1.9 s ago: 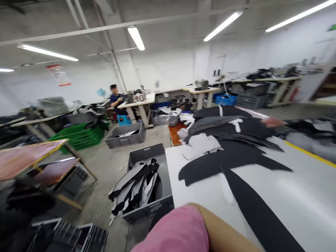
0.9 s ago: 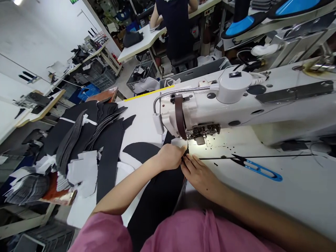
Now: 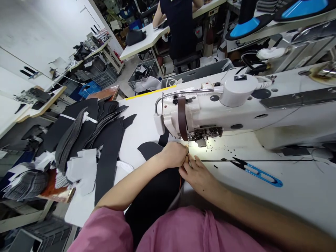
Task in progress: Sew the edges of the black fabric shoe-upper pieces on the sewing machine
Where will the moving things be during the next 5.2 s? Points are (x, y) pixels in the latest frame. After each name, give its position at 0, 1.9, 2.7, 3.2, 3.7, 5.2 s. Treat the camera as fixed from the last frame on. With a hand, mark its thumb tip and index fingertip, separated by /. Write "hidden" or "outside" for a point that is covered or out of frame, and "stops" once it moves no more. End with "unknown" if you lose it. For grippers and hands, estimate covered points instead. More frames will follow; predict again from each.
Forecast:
black and grey shoe upper with orange piping: (163, 189) hidden (161, 148) (160, 153) (161, 153) (160, 132)

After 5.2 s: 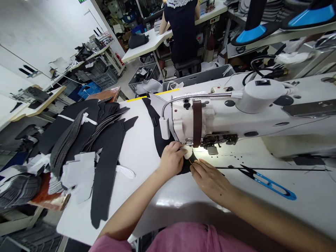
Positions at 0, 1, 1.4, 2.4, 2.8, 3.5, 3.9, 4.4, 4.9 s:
black and grey shoe upper with orange piping: (164, 137) (156, 123) (153, 123) (153, 122) (124, 160) (162, 157) (175, 165) (178, 165) (178, 156)
small grey-backed fabric patch: hidden hidden hidden (75, 174) (79, 175) (163, 155) (184, 156) (185, 156) (181, 153)
left hand: (182, 154)/(187, 152) (185, 144)/(185, 146) (182, 141)/(183, 143) (90, 183)/(84, 176) (87, 183)/(85, 177) (149, 158)/(157, 154) (184, 143)/(181, 140) (184, 144)/(184, 139) (167, 153)/(167, 143)
right hand: (196, 173)/(189, 168) (175, 179)/(174, 153) (174, 173)/(175, 151) (153, 118)/(163, 107) (135, 142)/(126, 135) (181, 169)/(176, 169) (191, 166)/(186, 167) (194, 164)/(189, 166) (193, 168)/(186, 163)

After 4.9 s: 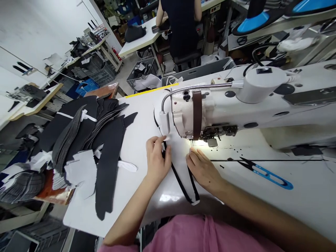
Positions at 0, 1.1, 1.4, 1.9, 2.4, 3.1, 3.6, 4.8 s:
black and grey shoe upper with orange piping: (178, 150) (174, 146) (174, 143) (173, 139) (172, 136) (172, 126) (172, 123) (160, 123)
left hand: (167, 148)/(167, 137) (189, 161)/(193, 154) (189, 158)/(193, 154) (186, 152)/(193, 147) (185, 148)/(191, 149) (180, 144)/(185, 142) (180, 145)/(183, 147) (189, 155)/(191, 151)
right hand: (194, 162)/(186, 157) (195, 174)/(190, 166) (194, 171)/(189, 160) (190, 166)/(188, 154) (191, 162)/(188, 154) (218, 145)/(217, 138) (191, 152)/(185, 153) (196, 160)/(190, 161)

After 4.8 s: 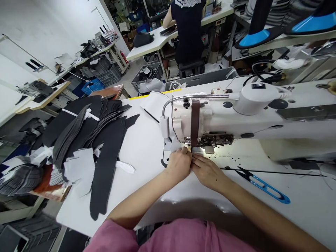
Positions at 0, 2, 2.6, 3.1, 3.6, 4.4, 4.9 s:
black and grey shoe upper with orange piping: (160, 126) (153, 135) hidden hidden hidden hidden hidden
black and grey shoe upper with orange piping: hidden hidden (62, 191) (134, 196) (139, 183) (160, 203) (163, 200)
curved black fabric strip: (105, 162) (105, 162) (105, 162) (105, 162) (102, 162) (136, 165) (142, 163)
left hand: (187, 160)/(189, 156) (168, 156)/(167, 143) unknown

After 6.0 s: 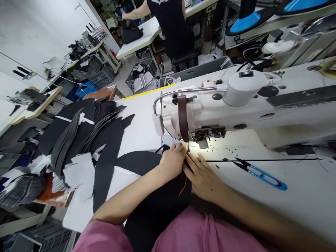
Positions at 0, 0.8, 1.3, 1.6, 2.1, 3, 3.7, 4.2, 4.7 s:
black and grey shoe upper with orange piping: (168, 196) (166, 192) (167, 189) (165, 187) (161, 174) (163, 147) (161, 136) (156, 125) (149, 120)
curved black fabric strip: (144, 162) (151, 157) (155, 155) (153, 155) hidden hidden hidden hidden hidden
left hand: (181, 159)/(185, 149) (186, 155)/(184, 151) (185, 156)/(184, 153) (184, 156)/(184, 151) (181, 159)/(184, 153) (180, 160)/(185, 152) (178, 146)/(183, 147) (181, 143)/(182, 144) (178, 139)/(180, 140)
right hand: (190, 179)/(182, 163) (188, 176)/(181, 170) (188, 175)/(182, 165) (188, 176)/(183, 167) (190, 175)/(186, 172) (185, 185)/(183, 167) (188, 198)/(177, 176) (178, 185)/(171, 161) (169, 173)/(165, 150)

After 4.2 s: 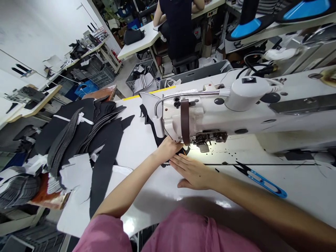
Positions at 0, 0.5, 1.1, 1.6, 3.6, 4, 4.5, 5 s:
black and grey shoe upper with orange piping: (156, 126) (149, 121) (153, 125) (151, 119) (126, 137) (126, 137) (154, 157) (172, 155)
small grey-backed fabric patch: hidden hidden hidden (77, 169) (120, 162) (124, 161) (166, 154) (180, 150)
bunch of light grey fabric patches: (77, 174) (77, 174) (77, 174) (83, 165) (66, 181) (71, 184) stops
left hand: (181, 145)/(182, 147) (178, 141)/(180, 141) (133, 149)/(135, 142) (90, 177)/(82, 171) (60, 185)/(51, 180) (105, 167)/(115, 155) (169, 154)/(164, 148) (180, 142)/(181, 138)
right hand: (178, 188)/(170, 163) (168, 175)/(165, 152) (169, 171)/(162, 159) (148, 117)/(153, 106) (119, 164)/(123, 167) (142, 169)/(130, 168) (172, 167)/(168, 165) (188, 157)/(182, 157)

